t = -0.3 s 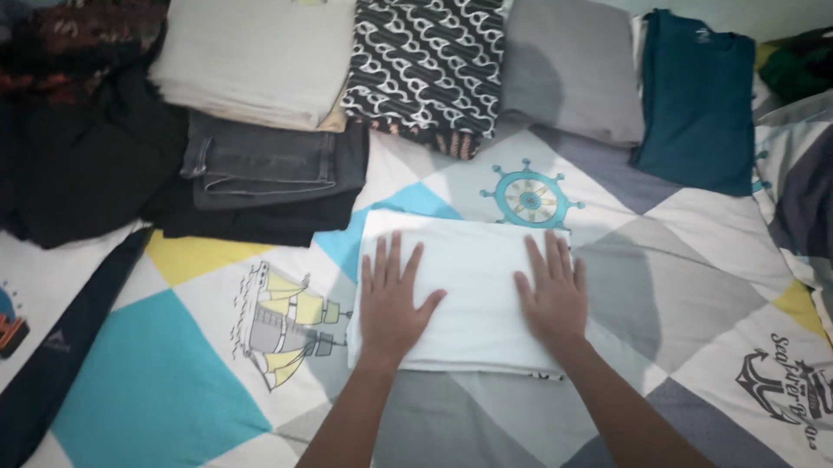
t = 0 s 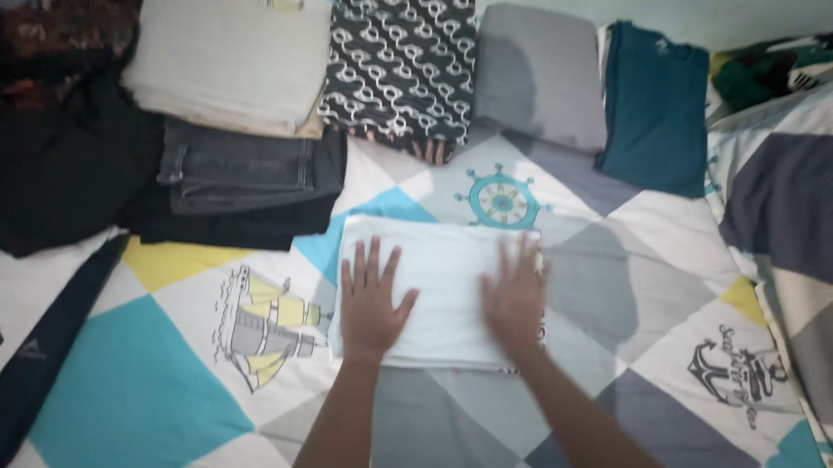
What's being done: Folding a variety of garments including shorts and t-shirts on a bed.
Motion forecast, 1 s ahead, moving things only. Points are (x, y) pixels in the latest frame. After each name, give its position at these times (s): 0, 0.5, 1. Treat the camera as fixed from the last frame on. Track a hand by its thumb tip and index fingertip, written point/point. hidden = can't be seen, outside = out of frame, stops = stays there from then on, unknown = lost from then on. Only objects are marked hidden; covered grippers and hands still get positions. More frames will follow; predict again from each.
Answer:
right hand: (485, 276)/(507, 241) (453, 298)/(458, 260) (514, 273)/(558, 270)

